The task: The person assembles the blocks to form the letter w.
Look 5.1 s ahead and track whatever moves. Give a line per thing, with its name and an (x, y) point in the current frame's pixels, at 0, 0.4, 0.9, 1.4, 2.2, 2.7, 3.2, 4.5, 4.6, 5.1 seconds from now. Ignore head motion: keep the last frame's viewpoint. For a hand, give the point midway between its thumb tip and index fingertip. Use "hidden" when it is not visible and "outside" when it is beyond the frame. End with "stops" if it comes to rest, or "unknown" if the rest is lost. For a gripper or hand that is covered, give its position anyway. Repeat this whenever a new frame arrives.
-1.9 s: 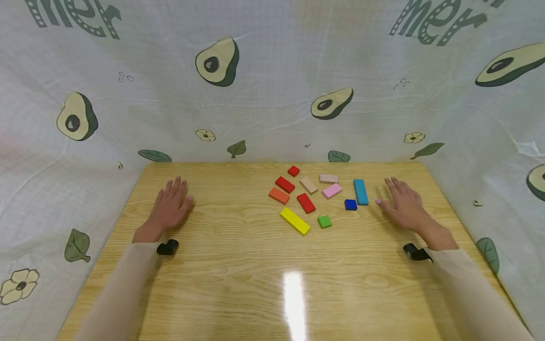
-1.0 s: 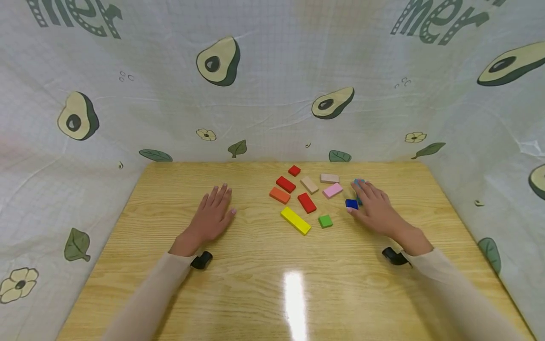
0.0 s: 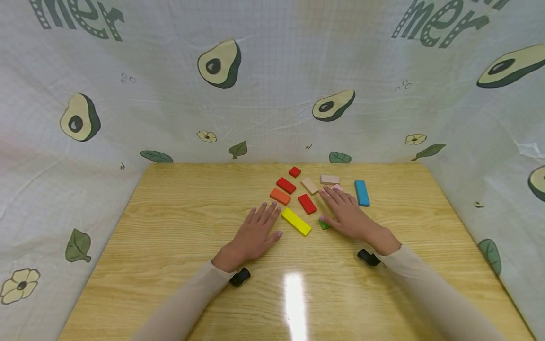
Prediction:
long yellow block: (296, 222) (296, 222) (296, 222) (296, 222) (295, 223) (292, 222) (268, 218) (228, 223) stops
left hand: (282, 223) (291, 228) (299, 231) (303, 234) (299, 229) (295, 228) (272, 223) (228, 227) stops
right hand: (323, 206) (316, 207) (313, 207) (311, 208) (308, 208) unknown

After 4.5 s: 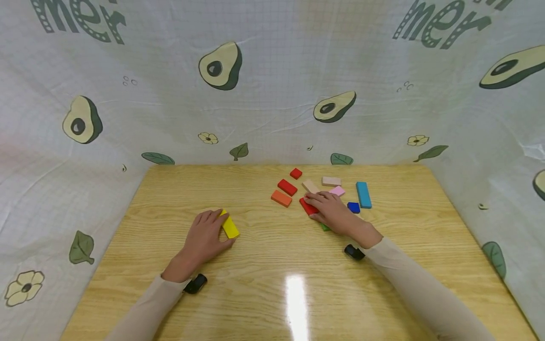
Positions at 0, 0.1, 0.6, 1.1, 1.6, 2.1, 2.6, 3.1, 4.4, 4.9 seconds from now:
red rectangular block: (308, 207) (308, 207) (308, 207) (309, 207) (308, 209) (296, 205) (278, 201) (256, 201) (229, 199) (223, 200)
right hand: (310, 209) (310, 209) (310, 209) (310, 210) (308, 212) (296, 209) (276, 204) (255, 204) (223, 200) (219, 202)

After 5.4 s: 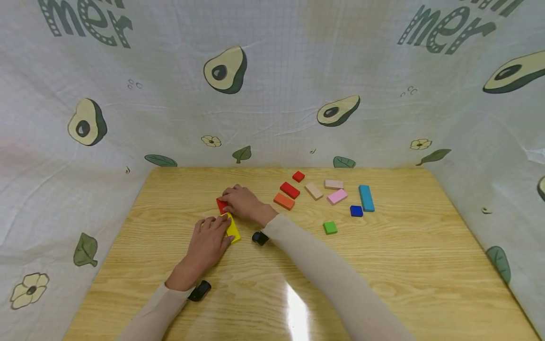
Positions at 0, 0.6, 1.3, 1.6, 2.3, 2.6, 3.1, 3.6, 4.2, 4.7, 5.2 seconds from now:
small green square block: (330, 227) (330, 227) (330, 227) (330, 227) (330, 227) (330, 227) (331, 227) (329, 227) (310, 227) (281, 232) (260, 236)
right hand: (220, 206) (221, 205) (268, 204) (293, 208) (327, 225) (330, 229) (333, 230) (331, 230) (312, 231) (280, 236) (259, 240)

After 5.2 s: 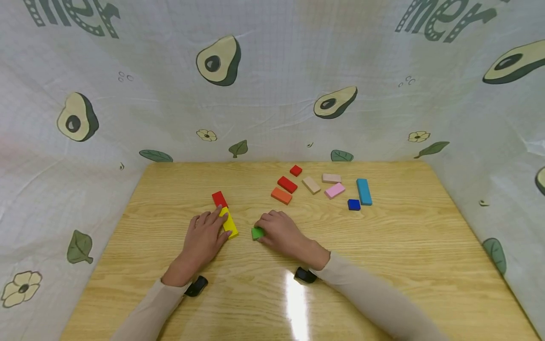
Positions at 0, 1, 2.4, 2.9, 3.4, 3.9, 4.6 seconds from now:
small green square block: (258, 232) (245, 237) stops
right hand: (256, 236) (244, 241) (278, 212) (285, 204) (285, 204) (282, 198) (278, 198)

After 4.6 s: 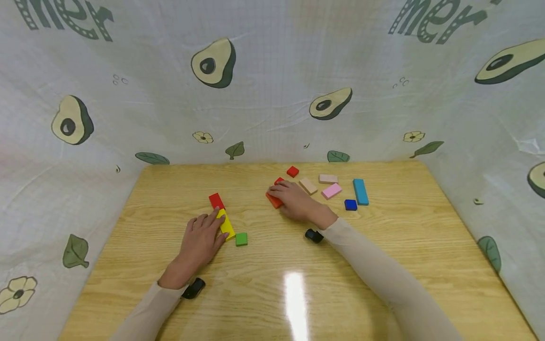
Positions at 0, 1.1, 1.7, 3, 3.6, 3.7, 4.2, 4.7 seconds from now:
orange rectangular block: (274, 199) (272, 205) (267, 209) (255, 216) (254, 222) stops
right hand: (275, 199) (270, 206) (265, 210) (254, 218) (252, 226) (252, 227) (251, 229) (260, 215)

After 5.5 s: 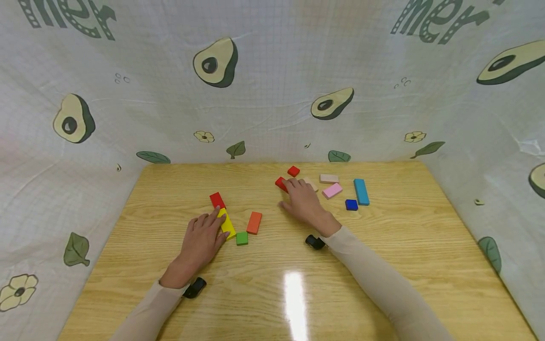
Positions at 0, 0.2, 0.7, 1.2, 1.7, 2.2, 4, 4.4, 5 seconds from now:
red rectangular block: (284, 185) (283, 185) (282, 186) (280, 186) (281, 186) (280, 188) (261, 201) stops
right hand: (282, 193) (282, 193) (283, 194) (282, 188) (280, 188) (281, 190) (260, 201) stops

